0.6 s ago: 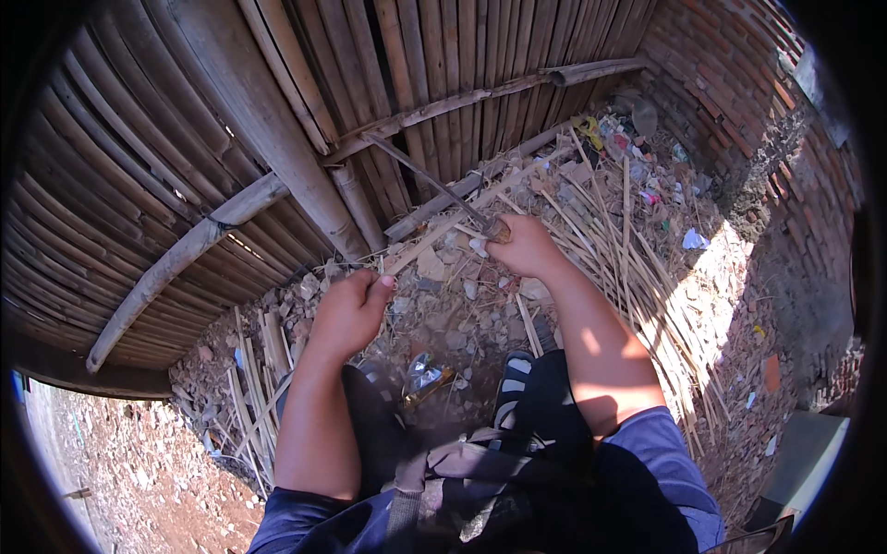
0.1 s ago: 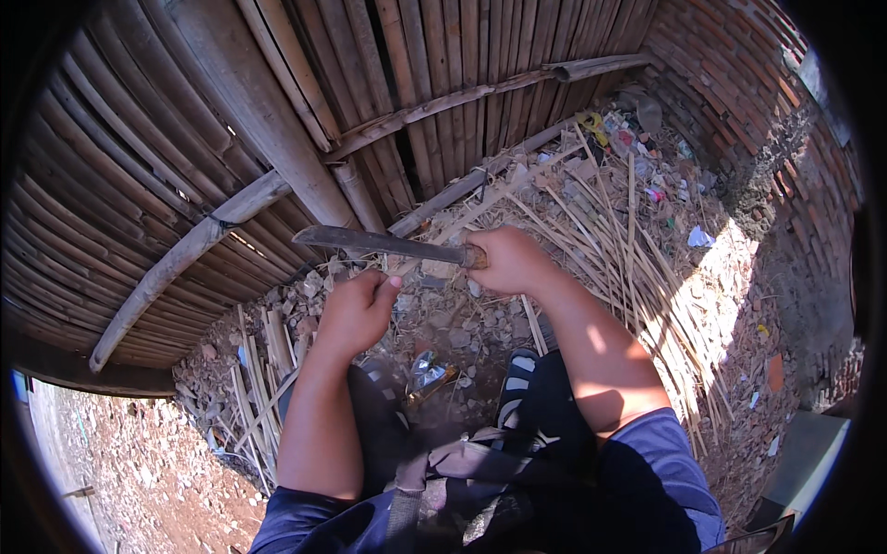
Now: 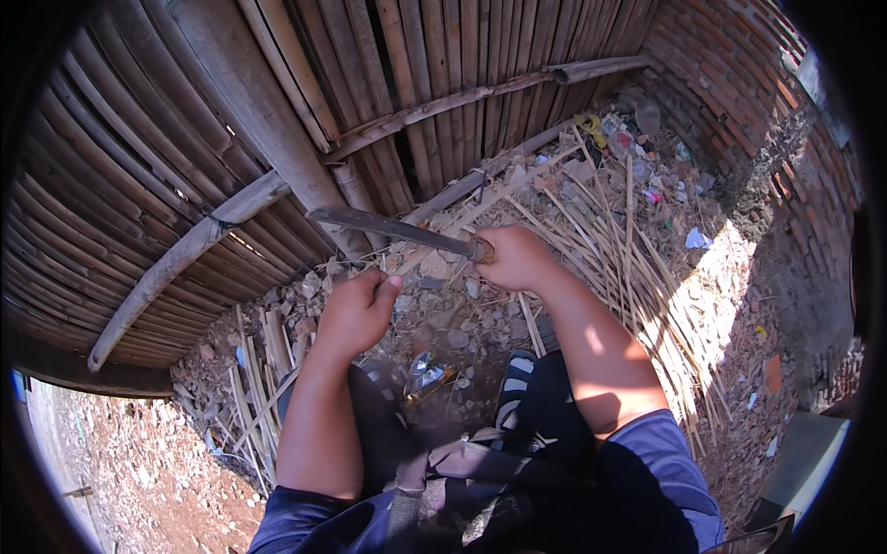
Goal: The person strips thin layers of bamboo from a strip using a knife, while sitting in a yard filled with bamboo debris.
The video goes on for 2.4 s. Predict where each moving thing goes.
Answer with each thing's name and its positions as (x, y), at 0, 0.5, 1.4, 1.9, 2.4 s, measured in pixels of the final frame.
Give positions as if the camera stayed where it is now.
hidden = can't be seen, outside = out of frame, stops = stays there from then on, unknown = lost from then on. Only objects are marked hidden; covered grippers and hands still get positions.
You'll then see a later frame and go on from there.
long knife with wooden handle: (405, 231) (410, 214) (410, 226) (412, 228) (412, 232)
long thin bamboo strip: (441, 235) (428, 238) (430, 242) (428, 246) (426, 250)

